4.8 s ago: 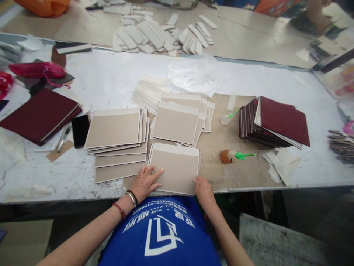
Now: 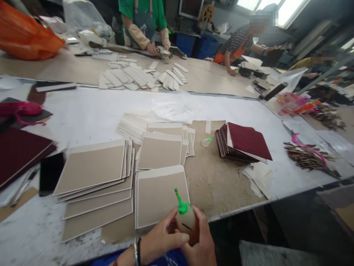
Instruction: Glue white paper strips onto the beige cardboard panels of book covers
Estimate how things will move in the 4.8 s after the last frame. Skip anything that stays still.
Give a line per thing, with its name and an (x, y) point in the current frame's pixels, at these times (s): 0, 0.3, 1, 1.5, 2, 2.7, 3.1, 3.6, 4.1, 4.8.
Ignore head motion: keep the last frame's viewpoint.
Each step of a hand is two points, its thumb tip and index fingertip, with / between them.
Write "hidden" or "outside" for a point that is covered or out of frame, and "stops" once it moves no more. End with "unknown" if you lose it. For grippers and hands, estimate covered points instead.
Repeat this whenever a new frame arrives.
amber glue bottle with green nozzle: (187, 223) (200, 237) (195, 244) (191, 260) (200, 218) (212, 228) (253, 247) (255, 230) (256, 220) (254, 217)
beige cardboard panel with white edge: (161, 196) (161, 196) (161, 196) (159, 195) (162, 194) (171, 193) (205, 182) (210, 180) stops
left hand: (185, 241)/(192, 209) (202, 258)/(202, 226) (137, 232)/(146, 218) (139, 203)/(145, 185) (153, 181)/(152, 171) (168, 176)/(160, 175) (202, 167)/(197, 166) (199, 183)/(198, 173) (190, 194)/(196, 184) (190, 194)/(196, 184)
right hand: (181, 229)/(193, 208) (194, 246)/(204, 215) (195, 249)/(203, 234) (198, 260)/(200, 251) (207, 220)/(208, 215) (222, 230)/(216, 223) (259, 247)/(258, 244) (251, 225)/(261, 229) (250, 216)/(262, 219) (247, 213)/(258, 214)

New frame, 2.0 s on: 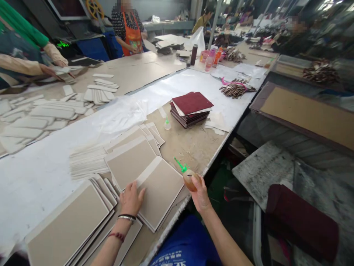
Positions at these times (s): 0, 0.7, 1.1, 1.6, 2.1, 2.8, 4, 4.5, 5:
amber glue bottle with green nozzle: (190, 180) (202, 179) (229, 167) (228, 156) (226, 150) (223, 150) (223, 149) (222, 151) (220, 154)
beige cardboard panel with white edge: (158, 191) (156, 183) (182, 155) (186, 151) stops
left hand: (142, 188)/(136, 182) (145, 174)/(140, 178) (173, 145)/(169, 148) (180, 159)/(176, 152) (179, 172)/(178, 161) stops
right hand: (194, 177)/(195, 173) (208, 174)/(203, 174) (230, 164)/(232, 163) (224, 156)/(231, 153) (221, 151)/(228, 147) (219, 150)/(224, 146) (219, 149)/(224, 145) (218, 152)/(223, 147) (216, 155)/(220, 151)

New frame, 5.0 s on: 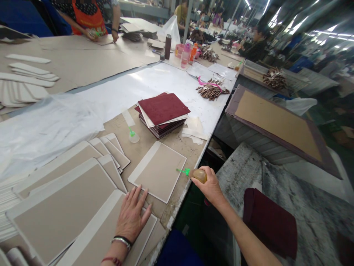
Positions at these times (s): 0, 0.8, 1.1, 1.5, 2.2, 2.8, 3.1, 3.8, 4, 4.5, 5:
amber glue bottle with green nozzle: (199, 176) (194, 189) (202, 170) (193, 191) (194, 187) (177, 236) (173, 237) (170, 246) (162, 265) outside (162, 262)
beige cardboard panel with white edge: (110, 232) (110, 232) (110, 232) (110, 232) (110, 232) (110, 232) (110, 232) (110, 232) (110, 232) (110, 232) outside
left hand: (149, 204)/(147, 190) (149, 206)/(148, 191) (149, 206)/(148, 191) (149, 206)/(147, 191) (148, 206)/(147, 192) outside outside outside outside outside outside
right hand: (194, 178)/(199, 171) (190, 192)/(194, 183) (196, 172)/(202, 166) (190, 194)/(194, 185) (190, 189)/(194, 180) (171, 244)/(178, 223) (167, 245)/(175, 225) (164, 253)/(173, 233) outside/(163, 251) outside outside/(167, 243)

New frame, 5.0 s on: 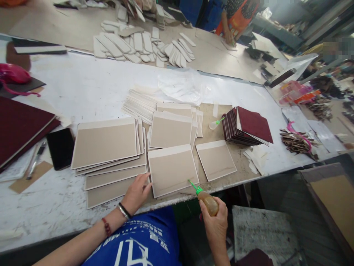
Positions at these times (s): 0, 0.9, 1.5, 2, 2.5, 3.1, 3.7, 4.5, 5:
amber glue bottle with green nozzle: (208, 203) (184, 210) hidden hidden (187, 200) (193, 202) (181, 155) (176, 151) (179, 154)
beige cardboard panel with white edge: (173, 171) (173, 171) (173, 168) (100, 184) outside stops
left hand: (151, 184)/(152, 175) (155, 176)/(154, 179) (151, 168)/(148, 171) unknown
right hand: (203, 202)/(213, 199) (181, 211)/(189, 203) unknown

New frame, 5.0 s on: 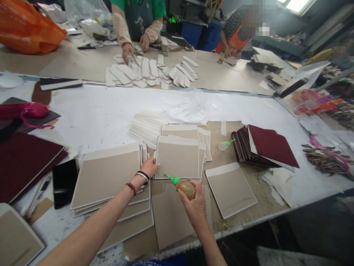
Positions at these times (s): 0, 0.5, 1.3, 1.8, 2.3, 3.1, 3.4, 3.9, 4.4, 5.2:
amber glue bottle with green nozzle: (186, 189) (204, 193) (201, 196) (196, 197) (214, 198) (207, 190) (189, 181) (189, 182) (194, 186) (218, 194)
beige cardboard panel with white edge: (177, 158) (178, 159) (178, 162) (177, 163) (178, 164) (176, 218) (173, 208) stops
left hand: (160, 163)/(157, 163) (161, 164)/(158, 166) (160, 167)/(155, 168) (160, 169)/(158, 172) (163, 171)/(155, 172) (156, 227)/(147, 227) (152, 183)/(153, 181) (165, 162)/(162, 163) stops
right hand: (182, 190)/(190, 183) (200, 192)/(207, 187) (198, 197)/(205, 192) (192, 198)/(199, 192) (210, 195)/(219, 193) (202, 190)/(210, 185) (185, 181)/(192, 175) (185, 183)/(192, 177) (190, 187)/(197, 180) (214, 193)/(223, 190)

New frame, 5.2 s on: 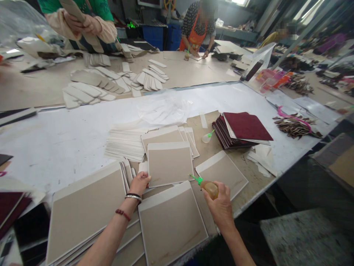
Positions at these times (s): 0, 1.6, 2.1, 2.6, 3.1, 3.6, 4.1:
amber glue bottle with green nozzle: (210, 189) (209, 190) (180, 171) (172, 169) (176, 167) (183, 165) (198, 159)
beige cardboard panel with white edge: (170, 163) (155, 161) (112, 165) (61, 170) stops
left hand: (151, 174)/(150, 176) (131, 174)/(132, 176) unknown
right hand: (205, 189)/(213, 183) (200, 189)/(211, 183) (174, 172)/(183, 165) (168, 169)/(175, 162) (172, 168)/(178, 161) (179, 166)/(185, 160) (194, 158)/(200, 154)

